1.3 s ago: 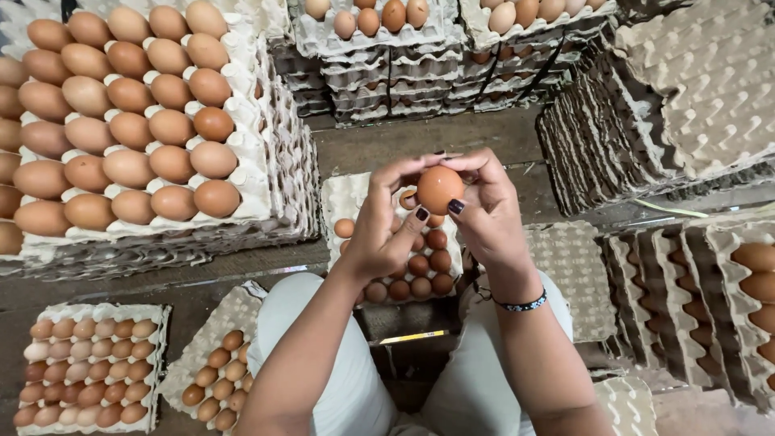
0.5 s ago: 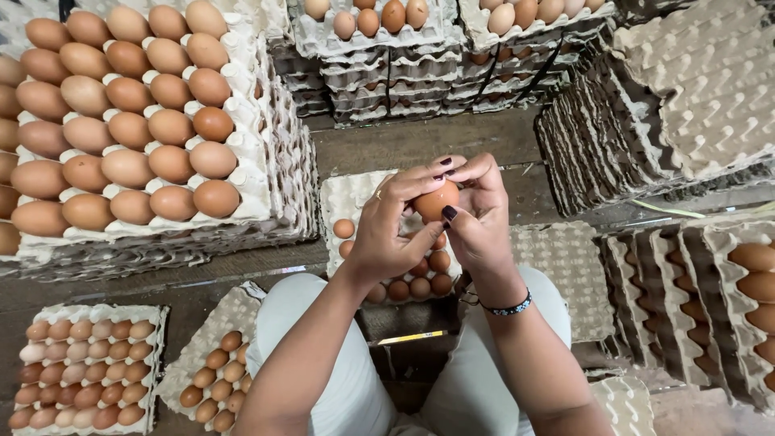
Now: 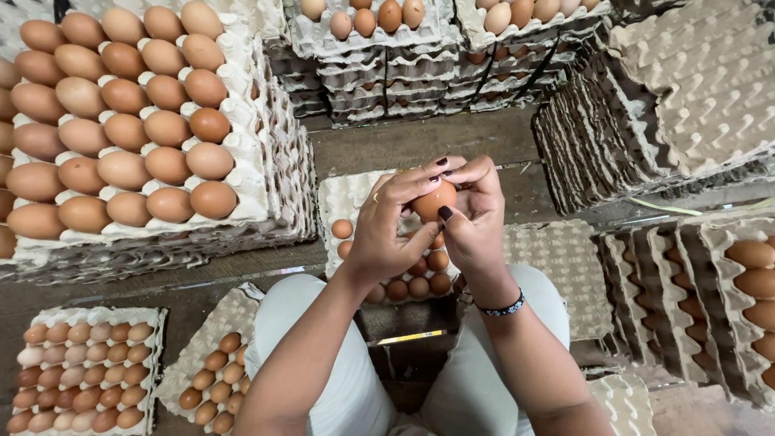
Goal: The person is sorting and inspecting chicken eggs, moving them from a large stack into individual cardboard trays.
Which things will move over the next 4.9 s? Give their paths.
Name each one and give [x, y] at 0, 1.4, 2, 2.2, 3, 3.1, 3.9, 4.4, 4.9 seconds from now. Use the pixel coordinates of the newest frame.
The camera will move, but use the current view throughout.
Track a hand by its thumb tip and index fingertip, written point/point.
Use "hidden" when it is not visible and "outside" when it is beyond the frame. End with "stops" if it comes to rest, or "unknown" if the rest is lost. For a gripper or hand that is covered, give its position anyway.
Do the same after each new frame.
brown egg: [434, 200] [411, 186] [414, 190] [416, 190] [377, 194] [374, 199] [407, 191] [437, 197] [439, 199]
left hand: [445, 216]/[439, 184] [424, 215]/[395, 160] [431, 220]/[397, 166] [433, 222]/[399, 169] [348, 155]/[363, 174] [343, 153]/[359, 180] [324, 155]/[380, 157] [420, 181]/[441, 185] [445, 200]/[446, 181]
right hand: [439, 210]/[454, 188] [429, 205]/[427, 159] [427, 208]/[427, 165] [430, 204]/[429, 165] [373, 220]/[390, 180] [371, 217]/[405, 161] [408, 191]/[408, 162] [468, 159]/[435, 188] [463, 155]/[462, 141]

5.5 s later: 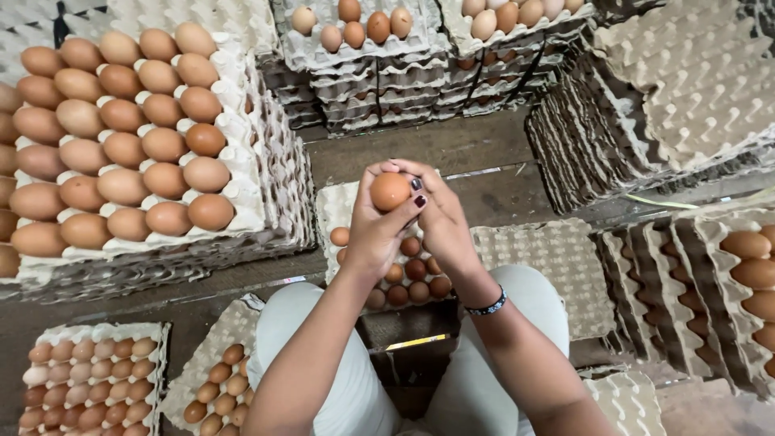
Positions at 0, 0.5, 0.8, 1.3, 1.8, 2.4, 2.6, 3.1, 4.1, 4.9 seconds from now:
brown egg: [391, 191] [398, 200] [397, 199] [392, 198] [395, 200] [393, 203] [394, 203] [400, 205] stops
left hand: [425, 197]/[396, 171] [372, 176]/[404, 181] [362, 175]/[401, 179] [353, 172]/[397, 179] [367, 175]/[400, 179] [367, 176]/[397, 183] [371, 177]/[399, 184] [378, 182]/[404, 184] [379, 186]/[404, 185] [410, 191]/[409, 183]
right hand: [414, 184]/[389, 162] [417, 194]/[393, 177] [405, 214]/[392, 174] [402, 219]/[391, 175] [402, 218]/[396, 181] [394, 224]/[396, 185] [397, 222]/[397, 185] [406, 216]/[403, 189] [405, 220]/[403, 192] [456, 160]/[429, 167]

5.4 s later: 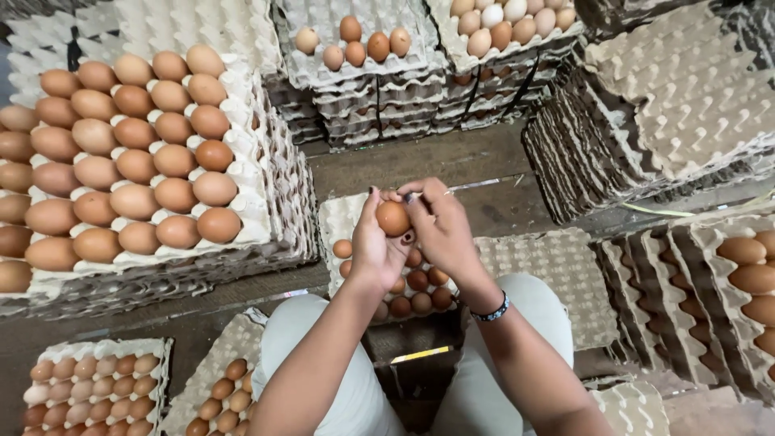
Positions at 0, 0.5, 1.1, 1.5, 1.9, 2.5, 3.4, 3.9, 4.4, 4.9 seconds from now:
brown egg: [392, 218] [392, 218] [397, 223] [377, 193] [379, 210] [374, 195] [361, 193] [353, 192] [358, 190] [364, 190]
left hand: [372, 189]/[395, 204] [384, 209]/[382, 190] [387, 188]/[399, 193] [355, 181]/[378, 178] [371, 179]/[367, 182] [357, 173]/[360, 174] [334, 177]/[343, 172] [322, 177]/[330, 171] [328, 174]/[343, 170] [305, 179]/[352, 164]
right hand: [409, 202]/[398, 194] [383, 231]/[384, 201] [400, 214]/[393, 204] [376, 240]/[351, 217] [348, 288]/[348, 284] [341, 278]/[350, 251] [346, 275]/[353, 263] [342, 279]/[354, 256] [339, 283]/[351, 259] [333, 288]/[342, 263]

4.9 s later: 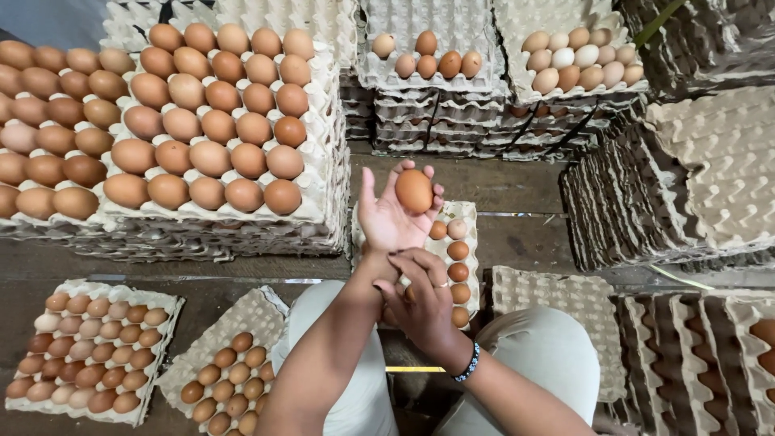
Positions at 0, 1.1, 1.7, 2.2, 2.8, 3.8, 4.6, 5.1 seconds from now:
brown egg: [414, 191] [428, 192] [428, 200] [422, 206] [400, 187] hidden hidden hidden
left hand: [361, 169]/[407, 164] [360, 165]/[425, 161] [414, 180]/[422, 174] [438, 191]/[428, 184] [422, 180]/[410, 170] [434, 177]/[441, 163] [441, 184]/[448, 171] [472, 200]/[474, 195]
right hand: [375, 278]/[389, 255] [370, 281]/[382, 264] [370, 284]/[383, 278] [376, 280]/[390, 274] [382, 279]/[392, 278] [427, 242]/[417, 243] [432, 241]/[422, 249] [431, 231]/[472, 213]

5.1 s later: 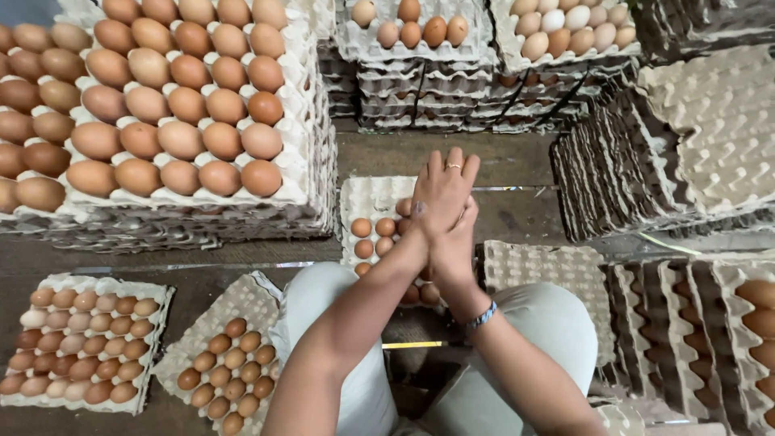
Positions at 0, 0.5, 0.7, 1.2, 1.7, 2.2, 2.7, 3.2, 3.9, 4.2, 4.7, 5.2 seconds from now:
brown egg: hidden [446, 155] [457, 145] [484, 122] [498, 129] [498, 147] [451, 141] [399, 135] [439, 122] [444, 127] [495, 151] [513, 160]
left hand: [465, 177]/[467, 171] [462, 157]/[456, 151] [423, 132]/[440, 138] [500, 143]/[474, 98] [522, 204]/[513, 184] [448, 126]/[457, 128] [412, 129]/[432, 131] [377, 122]/[395, 112] [424, 140]/[430, 92] [428, 142]/[427, 105] [460, 148]/[489, 106] [493, 198]/[521, 149]
right hand: [425, 211]/[466, 191] [474, 146]/[466, 149] [433, 145]/[428, 122] [473, 115]/[474, 110] [487, 121]/[489, 116] [527, 108]/[502, 124] [420, 126]/[415, 117] [400, 149]/[403, 113] [418, 147]/[416, 113] [423, 154]/[431, 112] [506, 124]/[504, 122] [537, 127]/[514, 134]

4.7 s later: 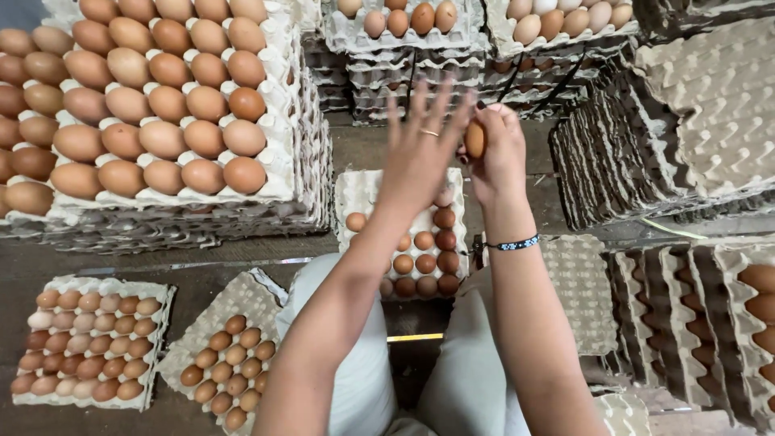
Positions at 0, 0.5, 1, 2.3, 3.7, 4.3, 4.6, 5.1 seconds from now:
brown egg: [476, 139] [498, 148] hidden hidden [509, 163] [476, 161] [466, 160] [442, 165]
left hand: [443, 138]/[469, 93] [480, 188]/[506, 137] [491, 178]/[520, 140] [455, 208]/[484, 142] [458, 170]/[466, 136] [471, 171]/[470, 138] [469, 185]/[465, 136] [451, 190]/[443, 133]
right hand: [485, 112]/[484, 109] [522, 114]/[499, 121] [520, 120]/[506, 137] [460, 158]/[463, 149] [531, 137]/[508, 138] [498, 136]/[465, 152] [482, 140]/[463, 145] [453, 148]/[434, 138]

